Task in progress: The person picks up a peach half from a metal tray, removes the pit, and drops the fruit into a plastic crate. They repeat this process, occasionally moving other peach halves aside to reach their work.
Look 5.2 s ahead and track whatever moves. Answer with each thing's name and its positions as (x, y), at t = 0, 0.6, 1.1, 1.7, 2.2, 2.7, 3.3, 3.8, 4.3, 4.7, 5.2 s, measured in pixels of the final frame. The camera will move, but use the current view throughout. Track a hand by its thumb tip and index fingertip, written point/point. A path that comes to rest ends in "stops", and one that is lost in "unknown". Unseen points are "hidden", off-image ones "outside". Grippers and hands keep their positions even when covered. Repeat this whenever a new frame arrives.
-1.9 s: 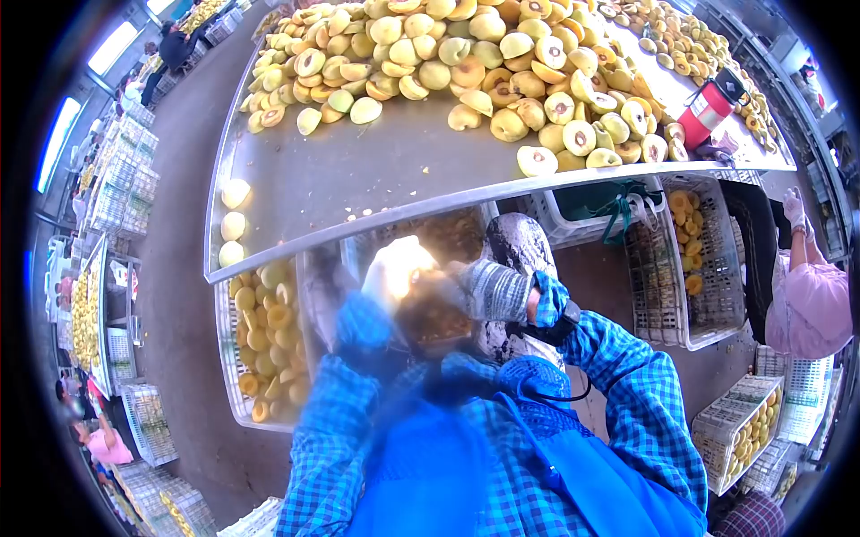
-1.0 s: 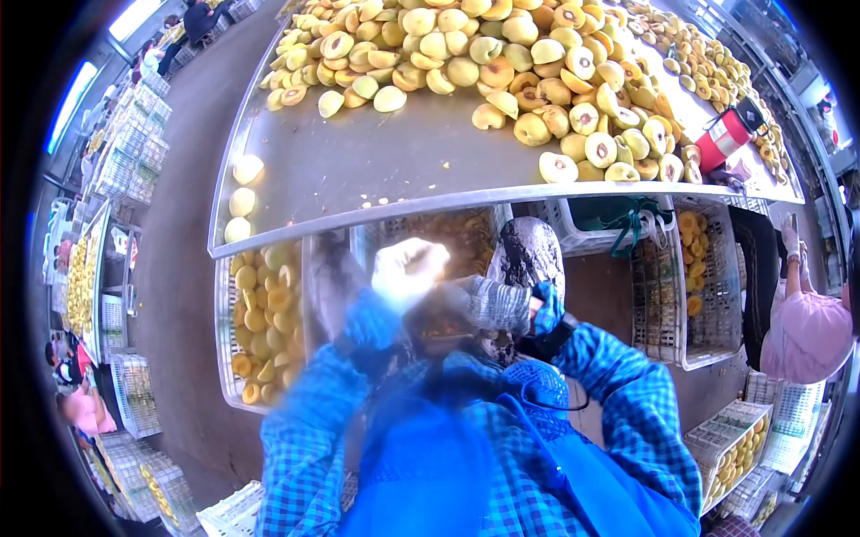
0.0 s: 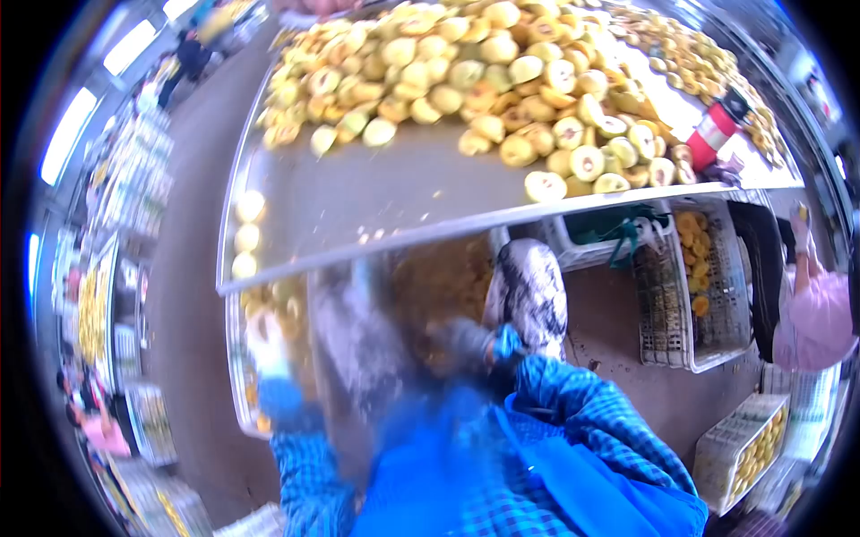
yellow peach half: hidden hidden (385, 215) (397, 262) (415, 269) (419, 281) (421, 283) (442, 314) (446, 322) (445, 318) (436, 321)
left hand: (274, 307)/(265, 294) (541, 165)/(525, 121) (350, 187)/(393, 195) (358, 263)/(375, 254) (386, 261)/(408, 258) (395, 261)/(409, 261) (411, 266)/(416, 260) (442, 303)/(452, 294) (428, 298)/(443, 298) (426, 300)/(444, 296) (414, 298)/(430, 296)
right hand: (429, 346)/(426, 337) (438, 334)/(425, 318) (461, 292)/(453, 269) (418, 302)/(413, 287) (436, 307)/(430, 294) (419, 311)/(416, 326) (416, 302)/(421, 332) (451, 356)/(451, 352) (457, 337)/(435, 344) (459, 378)/(436, 367) (436, 362)/(424, 356)

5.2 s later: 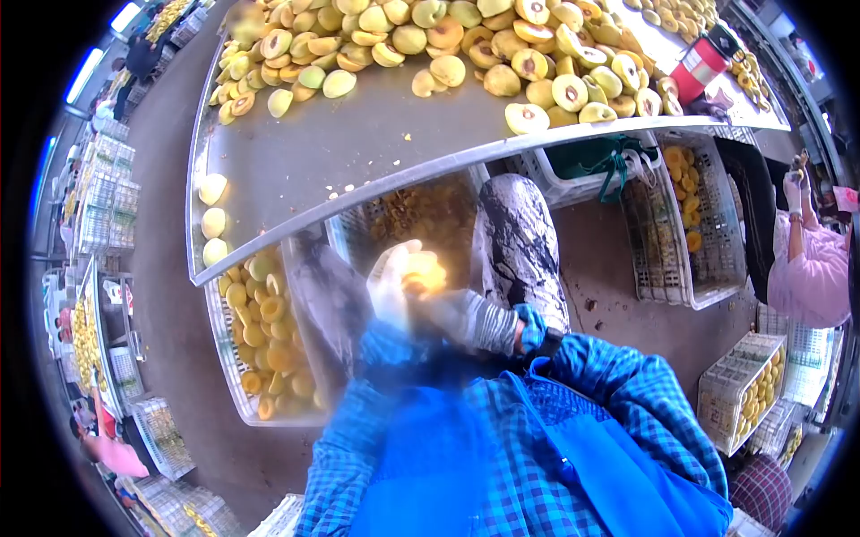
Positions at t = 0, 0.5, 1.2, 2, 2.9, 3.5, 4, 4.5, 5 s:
yellow peach half: (426, 83) (426, 83) (435, 89) (366, 210) (409, 220) (426, 232) (446, 223) (405, 231) hidden
yellow peach half: (447, 71) (447, 71) (450, 95) (418, 140) stops
left hand: (395, 251)/(413, 247) (254, 330)/(237, 324) (460, 99)/(450, 73) (331, 196)/(368, 173) (374, 204)/(410, 187) (391, 208)/(414, 199) (417, 200)/(437, 200) (364, 210)/(392, 202) (403, 139)/(377, 111)
right hand: (428, 319)/(414, 315) (430, 307)/(427, 293) (443, 269)/(431, 258) (423, 213)/(420, 200) (437, 267)/(416, 253) (449, 273)/(439, 233) (461, 269)/(444, 272) (457, 269)/(447, 295) (416, 270)/(416, 287)

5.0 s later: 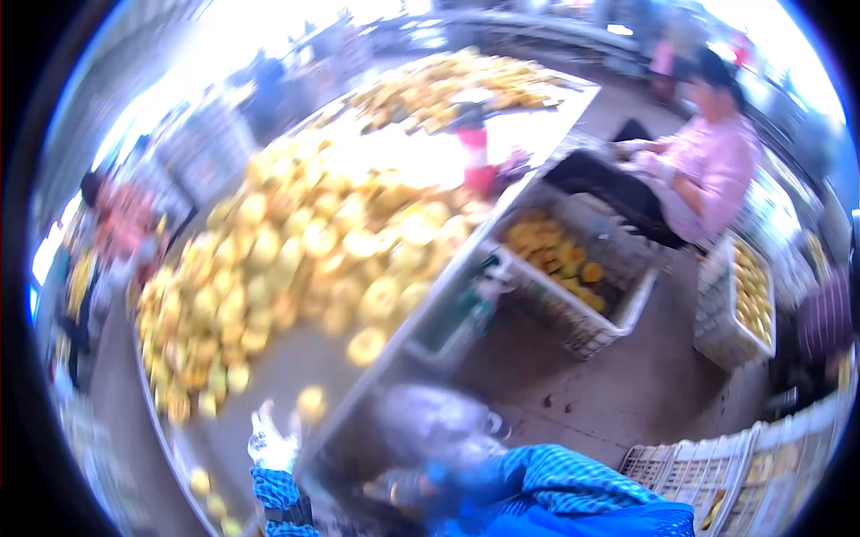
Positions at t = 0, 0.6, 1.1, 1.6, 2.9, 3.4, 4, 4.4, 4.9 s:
yellow peach half: (312, 403) (284, 449) (311, 487) (321, 485) (346, 496) hidden hidden hidden hidden
yellow peach half: (365, 346) (365, 346) (365, 346) (365, 346) (365, 346) (365, 346) (362, 346) (272, 449) (303, 492)
left hand: (295, 424)/(268, 409) (263, 447)/(274, 426) (283, 485)/(295, 471) (293, 484)/(302, 470) (320, 483)/(347, 484) (277, 470)/(248, 448) (367, 350)/(345, 329) (245, 442)/(269, 423) (268, 491)/(292, 475)
right hand: (372, 492)/(384, 500) (393, 504)/(394, 501) (351, 505)/(331, 490) (364, 509)/(340, 492) (356, 502)/(373, 522) (391, 491)/(402, 508) (395, 502)/(394, 499) (384, 503)/(378, 490) (342, 502)/(330, 494)

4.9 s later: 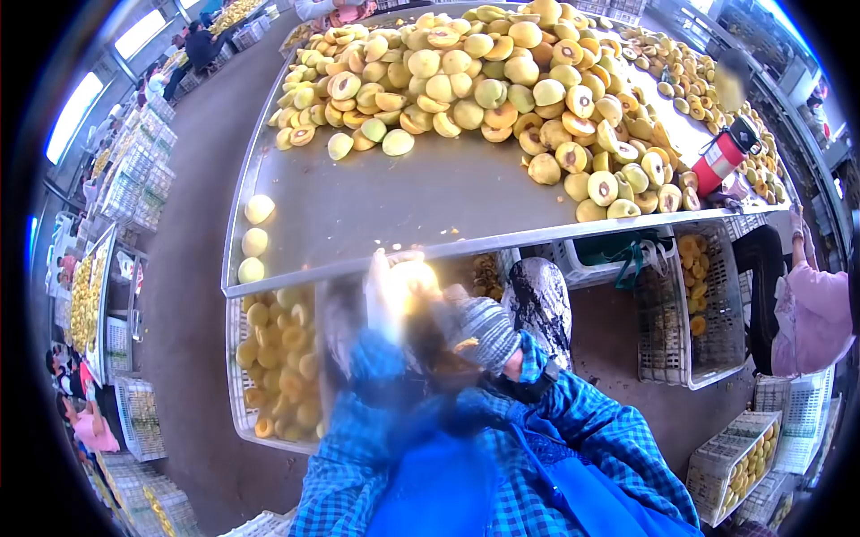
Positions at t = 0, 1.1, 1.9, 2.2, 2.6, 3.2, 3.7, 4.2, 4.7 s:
yellow peach half: (411, 282) (445, 295) (445, 322) (448, 325) (431, 340) (298, 356) hidden hidden hidden
pale yellow peach half: (398, 142) (398, 142) (398, 142) (398, 142) (398, 142) (398, 142) (398, 142) (386, 181) (431, 256)
left hand: (372, 254)/(413, 258) (461, 279)/(452, 296) (456, 311)/(458, 301) (443, 308)/(455, 308) (421, 322)/(434, 323) (269, 343)/(286, 333) (403, 147)/(379, 129) (397, 179)/(381, 170) (399, 228)/(417, 229)
right hand: (444, 319)/(438, 304) (460, 333)/(452, 340) (477, 359)/(471, 382) (471, 356)/(458, 377) (433, 379)/(429, 396) (436, 381)/(424, 355) (462, 330)/(464, 327) (466, 304)/(469, 315) (463, 321)/(458, 306)

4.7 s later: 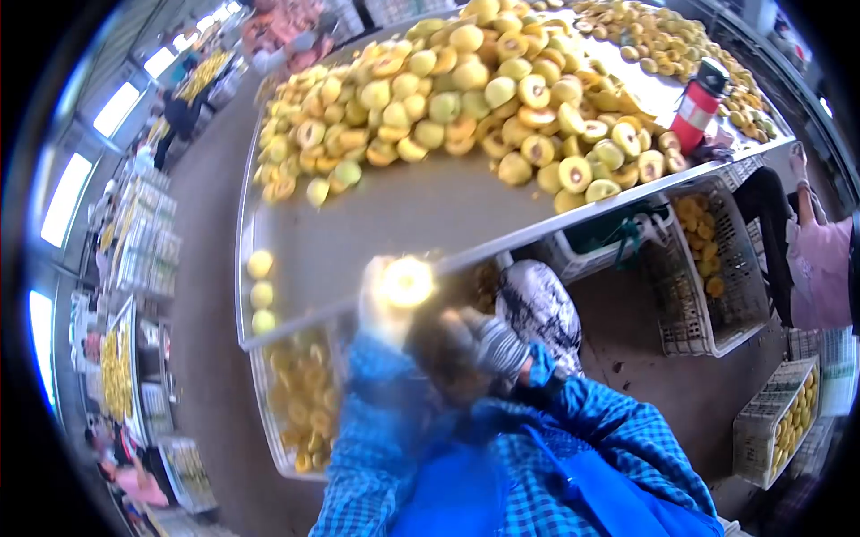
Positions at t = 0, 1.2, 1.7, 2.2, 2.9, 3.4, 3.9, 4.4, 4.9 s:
pale yellow peach half: (407, 282) (433, 318) (437, 324) (434, 344) hidden hidden hidden hidden hidden
pile of peach halves: (464, 105) (464, 105) (464, 105) (464, 105) (464, 105) (456, 108) (468, 133) (486, 143) (492, 143)
left hand: (372, 262)/(391, 259) (414, 298)/(427, 299) (406, 299)/(438, 307) (391, 322)/(431, 326) (354, 192)/(339, 177) (402, 128)/(376, 118) (405, 112)/(401, 103) (490, 26)/(474, 18) (493, 32)/(485, 28)
right hand: (453, 337)/(448, 322) (443, 356)/(434, 343) (455, 361)/(448, 368) (449, 373)/(439, 392) (479, 211)/(477, 202) (457, 75)/(464, 70) (498, 53)/(498, 52) (541, 39)/(544, 33) (540, 40)/(539, 38)

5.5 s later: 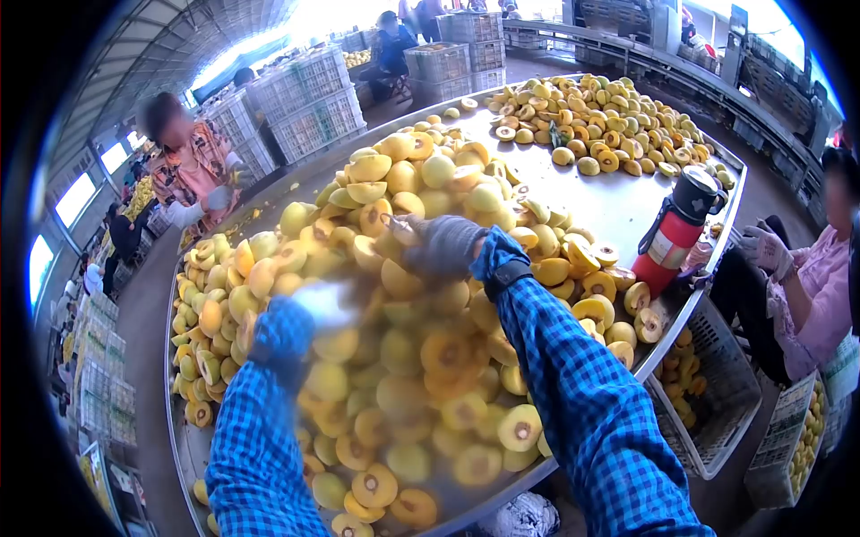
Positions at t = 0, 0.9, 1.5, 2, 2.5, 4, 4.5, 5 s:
pile of peach halves: (396, 315) (419, 300) (390, 313) (382, 313) (377, 329) (397, 353) (334, 451) outside
left hand: (363, 316)/(360, 289) (389, 182)/(378, 155) (348, 249)/(338, 244) (356, 280)/(349, 256) (317, 361)/(324, 344) outside/(377, 520) outside/(382, 535) outside
right hand: (409, 255)/(410, 224) (399, 186)/(405, 173) (387, 188)/(397, 176) (395, 213)/(405, 206) (357, 287)/(376, 288) (454, 279)/(451, 255) (350, 410)/(356, 386) outside

